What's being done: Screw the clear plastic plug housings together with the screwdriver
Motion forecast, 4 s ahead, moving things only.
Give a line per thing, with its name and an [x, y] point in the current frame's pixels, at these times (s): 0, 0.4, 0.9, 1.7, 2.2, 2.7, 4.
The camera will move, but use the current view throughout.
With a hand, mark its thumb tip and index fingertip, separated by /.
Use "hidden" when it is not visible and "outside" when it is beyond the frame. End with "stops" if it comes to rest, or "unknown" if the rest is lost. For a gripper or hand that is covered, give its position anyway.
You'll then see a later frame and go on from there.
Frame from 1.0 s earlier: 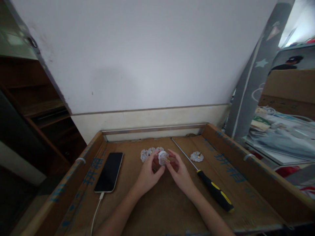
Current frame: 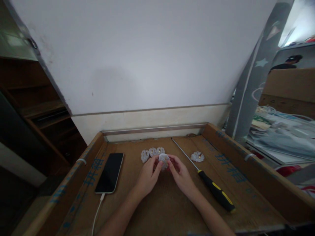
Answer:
left hand: [161, 162]/[163, 158] [163, 165]/[164, 159] [166, 170]/[163, 155] [157, 165]/[155, 153] [120, 163]/[113, 150] [144, 159]/[143, 149] [164, 160]/[165, 156]

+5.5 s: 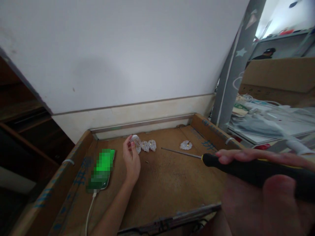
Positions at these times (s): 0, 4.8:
clear plastic plug housing: [135, 141] [160, 166]
black and yellow screwdriver: [244, 169] [264, 133]
left hand: [134, 142]/[132, 137] [168, 173]/[164, 157]

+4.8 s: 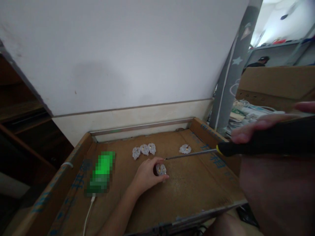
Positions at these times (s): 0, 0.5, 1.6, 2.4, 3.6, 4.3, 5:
clear plastic plug housing: [161, 170] [158, 172] [159, 170] [159, 170] [169, 165] [169, 165] [163, 166]
black and yellow screwdriver: [258, 142] [225, 136] [223, 126] [214, 125] [196, 123] [192, 127] [175, 122]
left hand: [167, 178]/[164, 161] [166, 178]/[165, 161] [166, 178]/[166, 162] [166, 179]/[166, 162] [113, 163]/[102, 151] [112, 162]/[104, 151] [165, 170]/[164, 165]
right hand: outside/[295, 107] [246, 112]/[236, 111] [239, 102]/[232, 102] [226, 102]/[223, 103] [189, 106]/[196, 106] [182, 112]/[190, 107] [170, 105]/[174, 104]

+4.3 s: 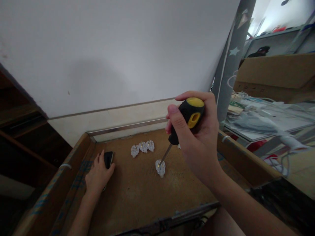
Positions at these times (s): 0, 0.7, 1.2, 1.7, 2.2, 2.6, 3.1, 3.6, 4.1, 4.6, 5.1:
black and yellow screwdriver: [182, 123] [165, 119] [161, 120] [158, 121] [169, 119] [164, 116] [177, 111] [170, 117] [176, 115] [187, 115] [197, 111]
left hand: [111, 161]/[102, 151] [164, 166]/[163, 162] [166, 171]/[164, 161] [166, 175]/[164, 160] [168, 175]/[163, 160] [168, 174]/[162, 159] [161, 167]/[159, 158] [161, 167]/[159, 161] [159, 162]/[158, 157] [157, 160]/[158, 158] [155, 159]/[158, 154]
right hand: [171, 108]/[179, 103] [157, 101]/[163, 100] [156, 104]/[158, 102] [147, 105]/[153, 101] [151, 103]/[166, 101] [158, 95]/[160, 100] [176, 82]/[180, 92] [164, 95]/[170, 104] [180, 81]/[182, 98] [201, 77]/[193, 92] unknown

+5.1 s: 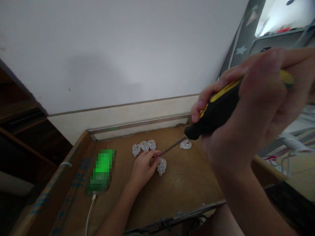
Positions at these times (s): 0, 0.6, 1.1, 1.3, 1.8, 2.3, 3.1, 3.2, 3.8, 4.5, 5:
black and yellow screwdriver: [219, 110] [213, 109] [213, 104] [213, 105] [207, 109] [204, 109] [190, 119] [190, 120] [194, 118] [187, 121] [176, 117]
left hand: [157, 158]/[160, 154] [161, 160]/[163, 154] [161, 162]/[162, 152] [161, 162]/[162, 152] [161, 162]/[163, 152] [161, 162]/[163, 153] [162, 165]/[166, 156] [162, 165]/[166, 156] [165, 171]/[163, 155] stops

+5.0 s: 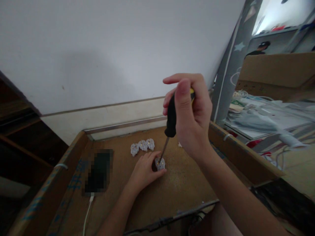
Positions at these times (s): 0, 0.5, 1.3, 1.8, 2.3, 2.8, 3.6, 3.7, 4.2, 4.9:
black and yellow screwdriver: [174, 115] [174, 114] [167, 118] [172, 120] [174, 120] [168, 118] [175, 119] [162, 122] [161, 123] [158, 124]
right hand: [181, 81]/[165, 83] [158, 86]/[165, 96] [157, 94]/[154, 100] [152, 93]/[163, 103] [153, 94]/[161, 105] [161, 91]/[152, 98] [154, 95]/[167, 101] [154, 98]/[144, 99] [149, 111]/[151, 102] [152, 103]/[144, 105]

